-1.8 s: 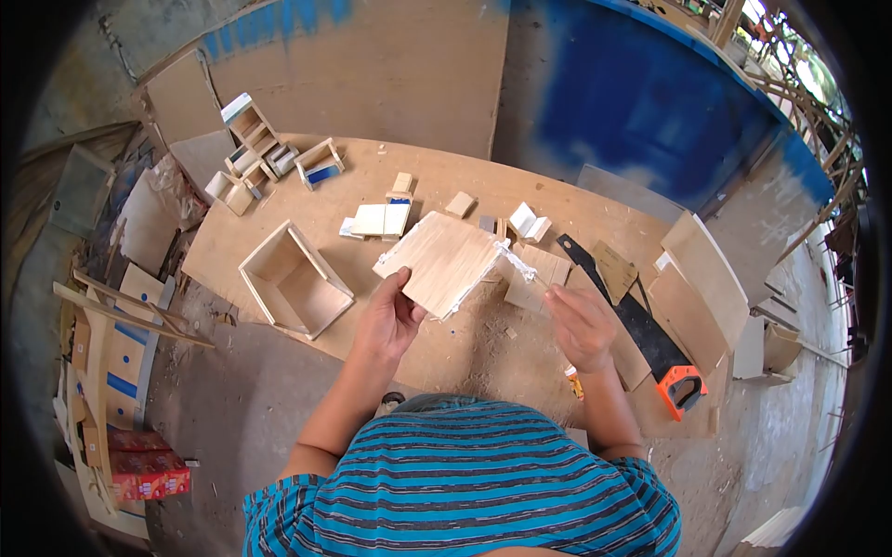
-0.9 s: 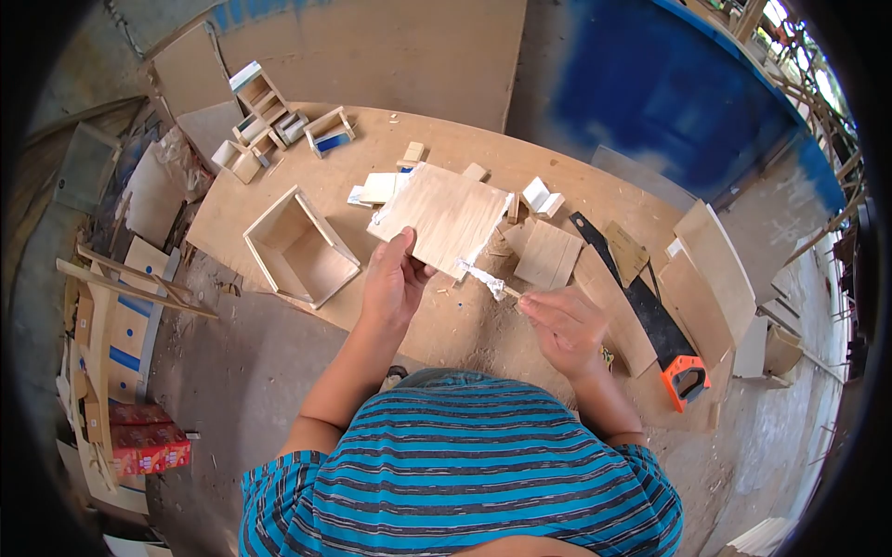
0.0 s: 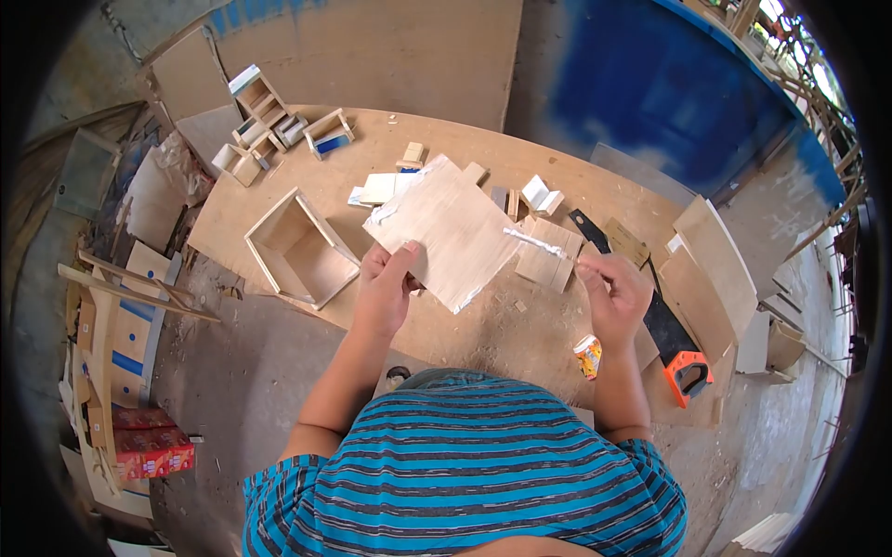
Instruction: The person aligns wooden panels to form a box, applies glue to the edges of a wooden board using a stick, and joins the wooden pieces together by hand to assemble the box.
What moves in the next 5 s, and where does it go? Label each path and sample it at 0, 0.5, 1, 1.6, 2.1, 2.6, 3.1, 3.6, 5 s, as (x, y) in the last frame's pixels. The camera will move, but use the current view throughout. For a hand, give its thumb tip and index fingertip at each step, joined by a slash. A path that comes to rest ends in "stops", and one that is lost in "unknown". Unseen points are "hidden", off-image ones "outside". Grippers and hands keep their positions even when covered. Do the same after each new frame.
square plywood panel: (443, 233) (470, 252) (475, 253) (452, 233) (444, 227) (442, 232) (442, 239) (447, 247) (435, 271)
glue-coated stick: (546, 246) (475, 252) (494, 237) (553, 240) (528, 270) (531, 267) (528, 272) (558, 266) hidden
left hand: (409, 243)/(416, 230) (449, 268)/(450, 255) (457, 266)/(458, 262) (420, 240)/(426, 230) (406, 235)/(412, 224) (402, 238)/(407, 224) (402, 244)/(412, 230) (408, 249)/(418, 236) (412, 270)/(427, 276)
right hand: (585, 266)/(585, 258) (518, 268)/(516, 257) (528, 262)/(530, 253) (581, 259)/(582, 251) (563, 278)/(559, 273) (568, 285)/(570, 275) (569, 295)/(566, 289) (603, 288)/(600, 286) (485, 288)/(476, 252)

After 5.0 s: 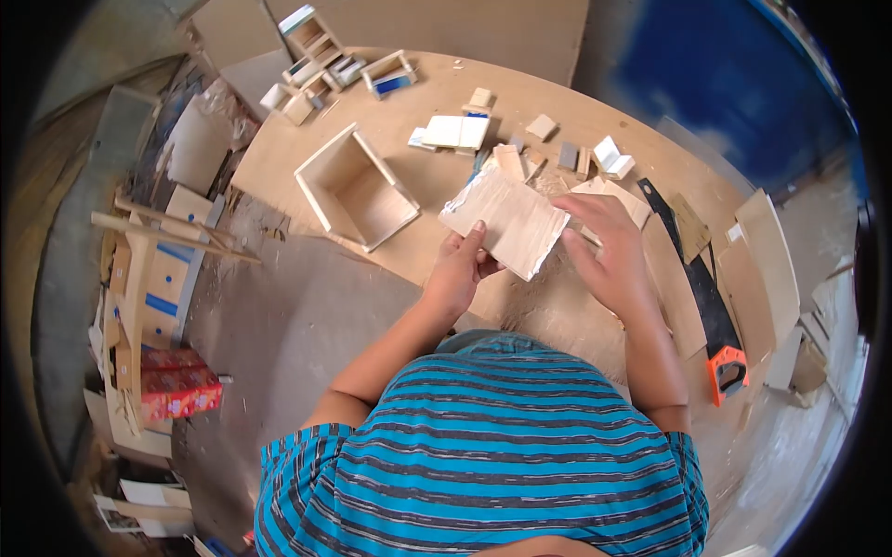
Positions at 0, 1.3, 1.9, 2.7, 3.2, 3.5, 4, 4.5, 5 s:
square plywood panel: (505, 220) (363, 262) (335, 314) (327, 292) (316, 284) (330, 283) (338, 257) (377, 256) (358, 229)
left hand: (480, 216)/(495, 225) (371, 325)/(366, 308) (325, 337)/(335, 331) (319, 316)/(326, 306) (298, 315)/(304, 295) (306, 311)/(319, 293) (337, 287)/(349, 275) (406, 302)/(412, 290) (326, 300)/(329, 292)
right hand: (561, 244)/(556, 204) (397, 278)/(380, 267) (379, 262)/(368, 234) (379, 258)/(359, 251) (396, 266)/(344, 246) (407, 252)/(357, 243) (392, 280)/(365, 253) (411, 243)/(393, 235) (382, 208)/(372, 204)

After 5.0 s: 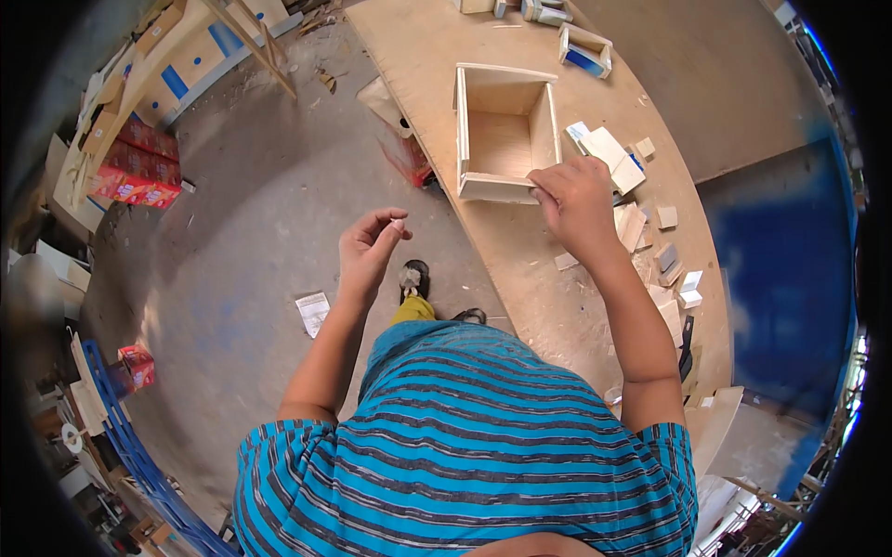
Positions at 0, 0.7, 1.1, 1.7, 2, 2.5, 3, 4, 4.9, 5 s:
square plywood panel: (499, 188) (493, 179) (498, 178) (498, 177) (498, 177) (516, 176) (541, 184) (512, 177) (503, 184) (502, 188)
large open plywood box: (505, 130) (505, 130) (505, 130) (505, 130) (505, 130) (507, 128) (511, 127) (499, 137) (499, 148) (500, 150)
left hand: (398, 224)/(404, 215) (432, 193)/(438, 146) (453, 175)/(477, 149) (460, 175)/(473, 152) (462, 178)/(477, 152) (468, 181)/(488, 146) (512, 188)/(525, 159) (533, 51)/(551, 49) (552, 82)/(553, 103) (551, 84)/(552, 103)
right hand: (540, 191)/(536, 179) (531, 178)/(526, 164) (532, 178)/(527, 164) (532, 179)/(528, 164) (533, 181)/(527, 166) (564, 200)/(579, 134) (585, 156)/(566, 135) (542, 119)/(559, 136) (550, 122)/(555, 135) (550, 124)/(555, 136)

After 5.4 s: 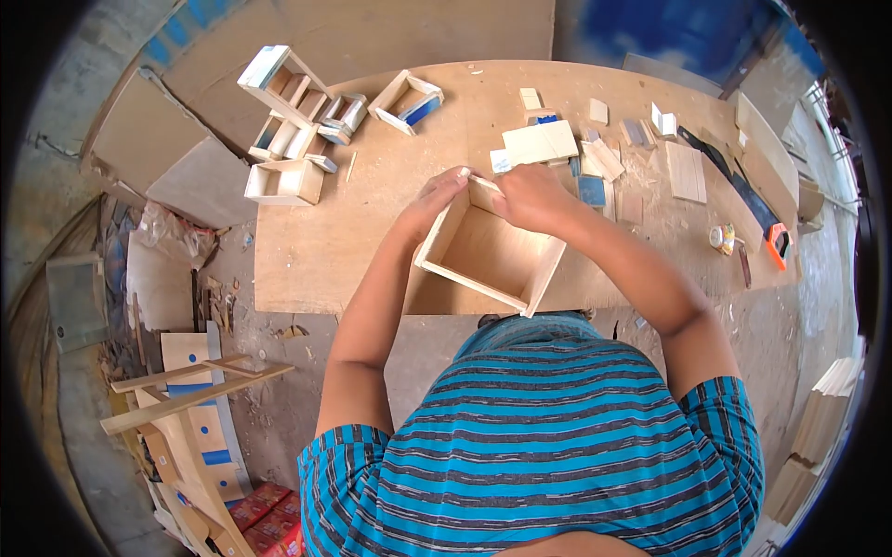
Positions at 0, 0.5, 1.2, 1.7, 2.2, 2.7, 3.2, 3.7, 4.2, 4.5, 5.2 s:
left hand: (467, 179)/(482, 185) (464, 180)/(481, 189) (458, 182)/(467, 181) (458, 180)/(486, 183) (457, 181)/(471, 186) (449, 175)/(486, 182) (511, 221)/(522, 190) (514, 208)/(518, 204) (512, 206)/(519, 188) (433, 191)/(451, 160) (487, 311)/(499, 302)
right hand: (501, 198)/(509, 195) (498, 203)/(507, 200) (498, 202)/(511, 199) (494, 203)/(513, 198) (496, 195)/(505, 185) (587, 189)/(549, 187) (577, 230)/(555, 203) (574, 234)/(554, 206) (570, 235)/(564, 197) (557, 299)/(582, 226) (544, 302)/(530, 295)

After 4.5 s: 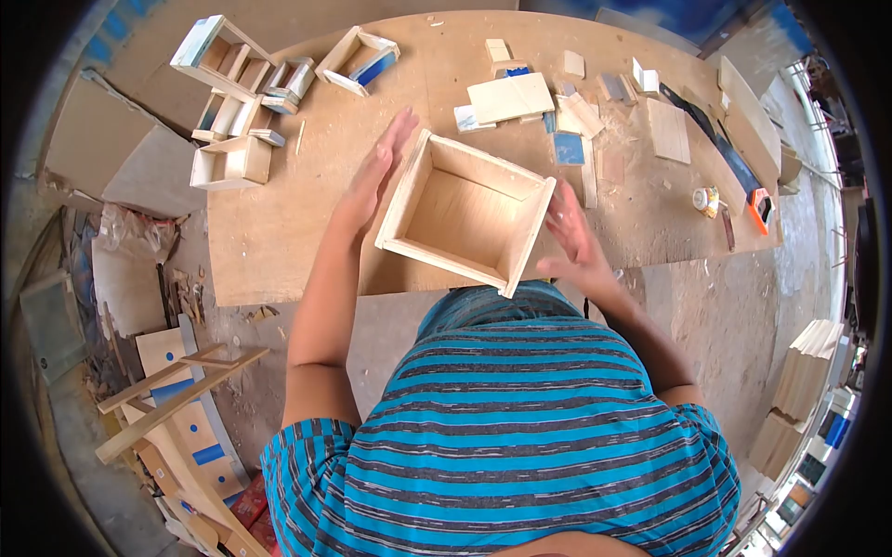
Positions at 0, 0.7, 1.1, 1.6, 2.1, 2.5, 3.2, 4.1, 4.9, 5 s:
square plywood panel: (525, 237) (521, 247) (520, 249) (522, 250) (523, 250) (523, 240) (524, 221) (527, 218) stops
large open plywood box: (466, 213) (462, 208) (461, 209) (463, 210) (470, 211) (446, 223) (446, 226) (449, 222) (456, 216) (456, 216)
left hand: (389, 150)/(411, 113) (462, 283)/(474, 272) (457, 286)/(467, 283) (453, 292)/(469, 282) (416, 284)/(433, 229) (400, 280)/(377, 244) (393, 259)/(387, 239) (384, 261)/(376, 237) (387, 249)/(385, 223) (388, 249)/(385, 222)
right hand: (540, 266)/(564, 182) (525, 269)/(509, 261) (523, 266)/(513, 262) (523, 267)/(513, 263) (533, 271)/(501, 257) (450, 277)/(453, 249) (436, 279)/(442, 269) stops

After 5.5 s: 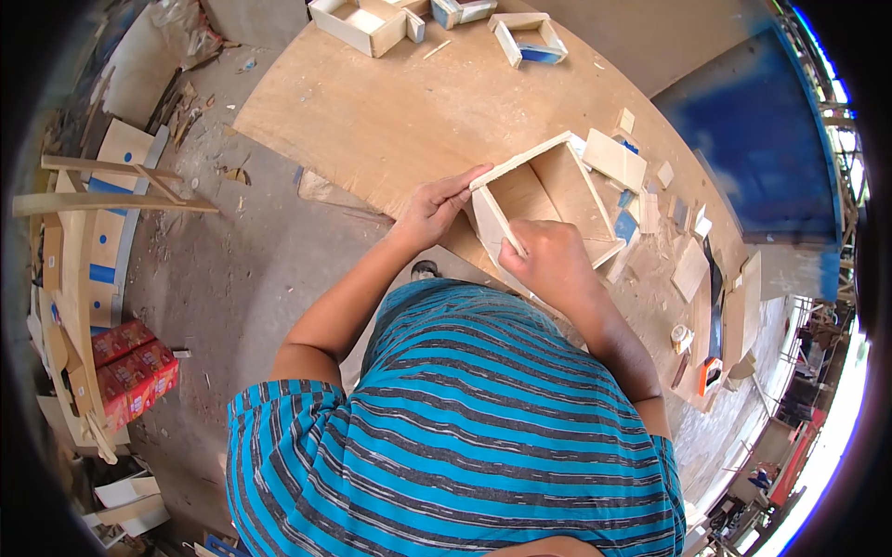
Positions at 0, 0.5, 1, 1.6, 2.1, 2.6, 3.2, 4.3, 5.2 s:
square plywood panel: (596, 253) (597, 254) (602, 255) (571, 271) (564, 267) (569, 268) (554, 250) (564, 262) (572, 275)
large open plywood box: (545, 207) (545, 207) (549, 207) (537, 231) (529, 229) (533, 223) (516, 209) (526, 216) (541, 223)
left hand: (468, 191)/(485, 169) (468, 193)/(485, 167) (479, 181)/(499, 158) (440, 210)/(432, 161) (494, 260)/(512, 222) (504, 255)/(512, 223) (497, 252)/(510, 227) (455, 216)/(448, 178) (481, 187)/(486, 163)
right hand: (507, 244)/(517, 241) (508, 242)/(520, 241) (509, 243)/(524, 242) (537, 159)/(512, 144) (535, 164)/(516, 158) (540, 169)/(518, 159) (531, 163)/(511, 156) (533, 164)/(517, 158) (533, 167)/(517, 163)

